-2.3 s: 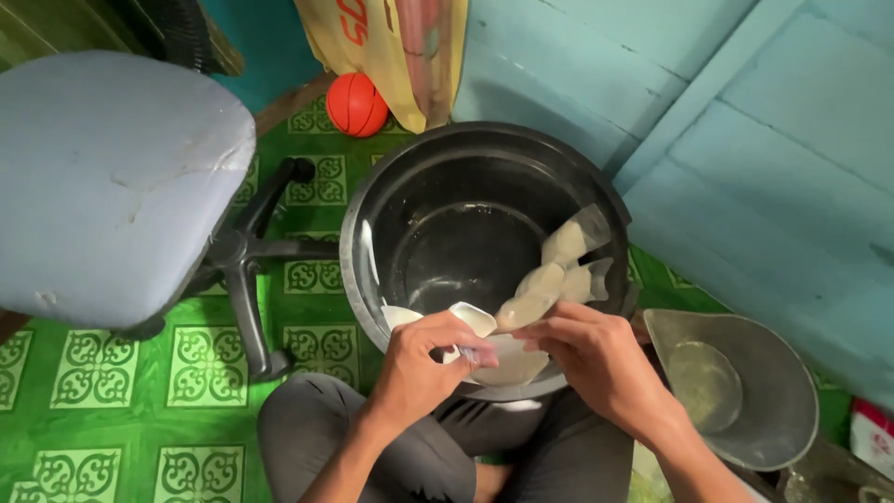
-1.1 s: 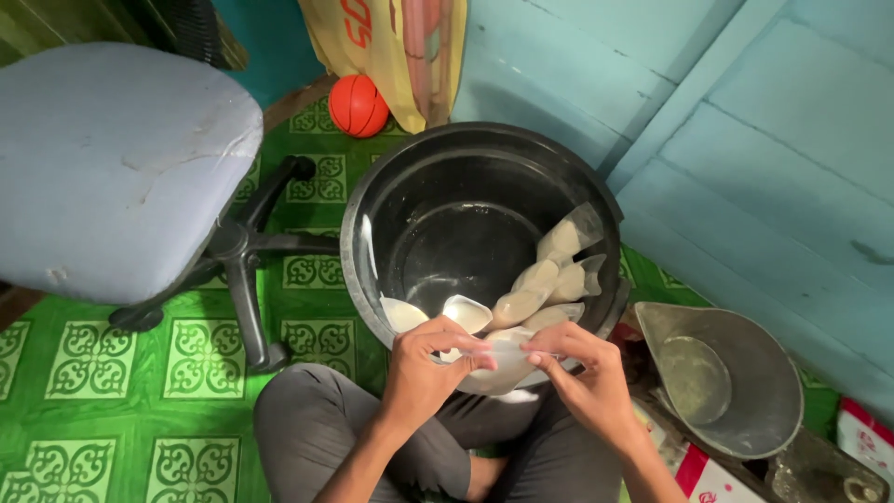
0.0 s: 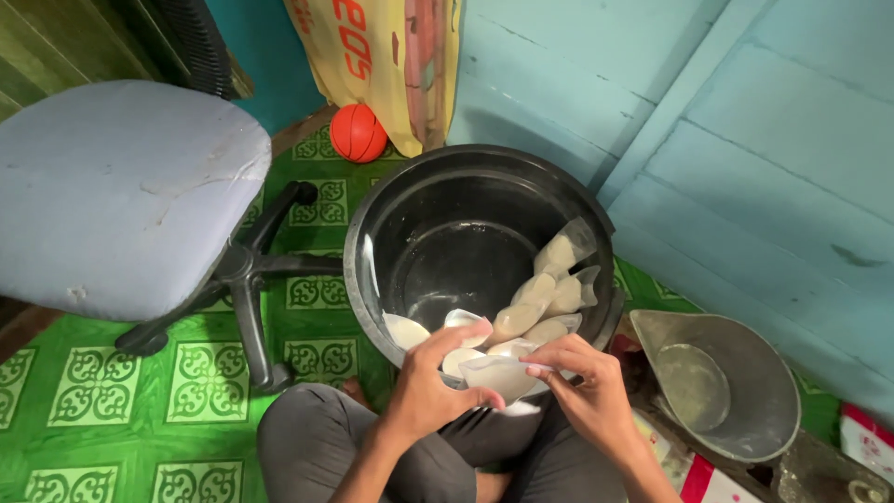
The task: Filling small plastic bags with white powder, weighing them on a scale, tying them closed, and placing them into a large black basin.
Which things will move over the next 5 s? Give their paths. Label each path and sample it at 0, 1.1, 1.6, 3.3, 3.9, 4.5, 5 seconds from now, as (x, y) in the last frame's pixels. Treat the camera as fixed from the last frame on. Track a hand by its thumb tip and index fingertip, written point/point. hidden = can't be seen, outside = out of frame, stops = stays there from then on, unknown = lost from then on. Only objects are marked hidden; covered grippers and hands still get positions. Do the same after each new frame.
small plastic bag of white powder: (503, 377) (484, 374) (499, 404) (499, 480) (499, 399) (502, 375) (504, 367)
left hand: (505, 404)/(486, 335) (521, 408)/(501, 337) (500, 443)/(503, 400) (469, 495)/(502, 483) (523, 429)/(528, 363) (543, 400)/(491, 348) (518, 410)/(497, 356)
right hand: (533, 373)/(525, 364) (522, 365)/(507, 356) (572, 458)/(548, 363) unknown

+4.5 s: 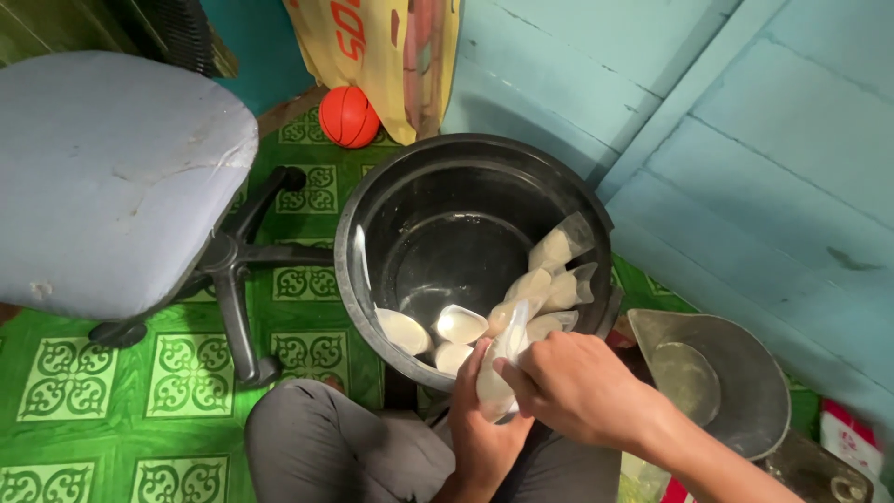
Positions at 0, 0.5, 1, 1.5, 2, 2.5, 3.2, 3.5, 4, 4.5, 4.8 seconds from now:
small plastic bag of white powder: (499, 374) (500, 366) (497, 392) (494, 397) (500, 421) (493, 432) (497, 455) (499, 464) (510, 450) (509, 399) (503, 406)
left hand: (539, 398)/(487, 347) (514, 409)/(493, 354) (514, 437)/(494, 345) (503, 441)/(504, 381) (500, 462)/(506, 397) (497, 475)/(512, 413) (487, 501)/(503, 439) outside/(503, 446) (508, 495)/(519, 433) (518, 442)/(507, 379) (526, 440)/(516, 385)
right hand: (504, 374)/(549, 403) (587, 361)/(549, 374) (529, 372)/(528, 368) (550, 383)/(539, 373) (549, 499)/(549, 392) (538, 469)/(573, 441) (575, 469)/(589, 470) (583, 478)/(604, 481) (597, 457)/(611, 467) (544, 440)/(540, 355) (514, 397)/(515, 390)

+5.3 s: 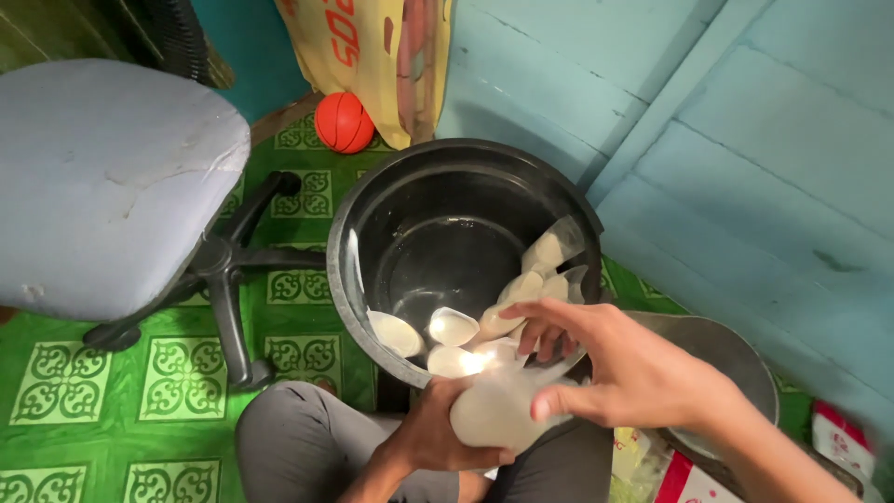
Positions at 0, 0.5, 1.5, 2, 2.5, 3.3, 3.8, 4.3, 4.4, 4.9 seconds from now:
small plastic bag of white powder: (499, 408) (505, 453) (494, 485) (484, 501) outside (498, 374) (495, 366) (500, 369) stops
left hand: (503, 458)/(506, 409) (499, 496)/(507, 437) (490, 500)/(499, 485) outside (467, 501)/(477, 493) (502, 390)/(490, 370) (487, 372)/(473, 342) (477, 371)/(473, 368) (477, 372)/(474, 369) (475, 370)/(464, 364)
right hand: (527, 420)/(513, 337) outside/(564, 432) outside/(555, 502) unknown

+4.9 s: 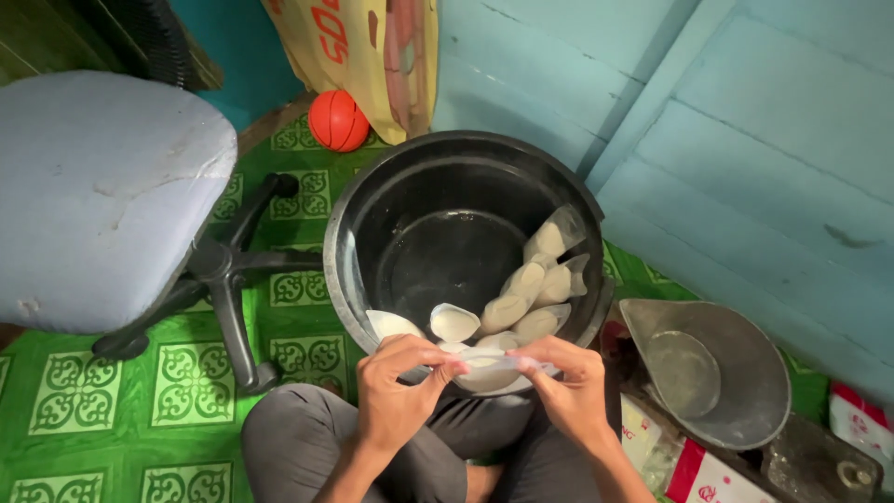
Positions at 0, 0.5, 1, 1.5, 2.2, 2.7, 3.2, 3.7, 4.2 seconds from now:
small plastic bag of white powder: (489, 372) (487, 378) (490, 372) (517, 374) (521, 366) (514, 368) (502, 364) (504, 373) (511, 380)
left hand: (465, 367)/(453, 361) (469, 372)/(459, 368) (514, 418)/(495, 313) (476, 384)/(469, 371) (475, 381)/(465, 375) (469, 380)/(464, 378) (477, 381)/(466, 369) (472, 366)/(470, 358) (469, 375)/(464, 386)
right hand: (518, 363)/(511, 356) (522, 368)/(514, 358) (520, 362)/(512, 352) (517, 367)/(510, 355) (538, 387)/(520, 337) (524, 365)/(538, 359) (509, 380)/(528, 366) (524, 356)/(533, 376) (542, 368)/(556, 373)

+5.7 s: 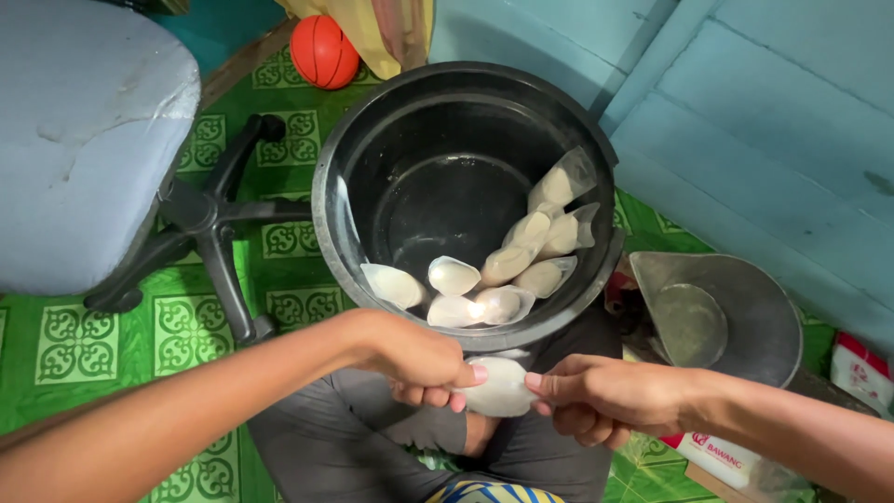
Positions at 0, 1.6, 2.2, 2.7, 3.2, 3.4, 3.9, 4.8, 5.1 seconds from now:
small plastic bag of white powder: (497, 387) (526, 458) (488, 333) (489, 313) (805, 468) outside (486, 336) (503, 338) (507, 338)
left hand: (483, 373)/(446, 410) (471, 464)/(479, 456) (482, 298)/(450, 326) (507, 283)/(476, 285) (672, 483)/(616, 493) outside (465, 325)/(453, 351) (489, 324)/(489, 349) (490, 347)/(501, 340)
right hand: (528, 374)/(563, 410) (533, 388)/(540, 408) (539, 312)/(564, 341) (526, 327)/(517, 339) unknown

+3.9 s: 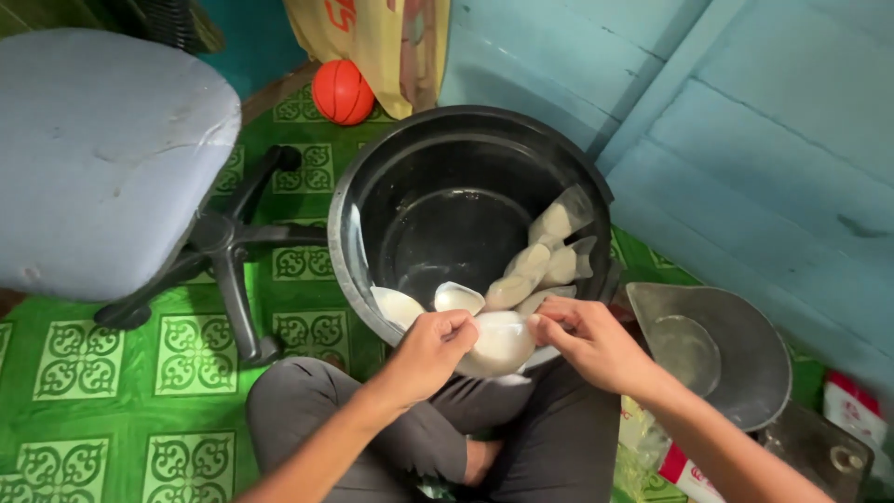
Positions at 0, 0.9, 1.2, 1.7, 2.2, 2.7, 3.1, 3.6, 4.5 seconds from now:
small plastic bag of white powder: (499, 344) (512, 348) (517, 348) (512, 340) (513, 354) stops
left hand: (479, 332)/(467, 356) (500, 334)/(498, 359) (500, 355)/(511, 349) (503, 341)/(485, 310) (503, 350)/(504, 347) (501, 349)/(505, 344) (507, 347)/(510, 318) (502, 348)/(501, 327) (515, 344)/(502, 331)
right hand: (534, 326)/(545, 354) (545, 339)/(533, 357) (555, 363)/(524, 341) (534, 344)/(533, 310) (535, 347)/(530, 334) (525, 336)/(523, 327) (527, 346)/(522, 335) (516, 342)/(511, 339) (514, 350)/(527, 355)

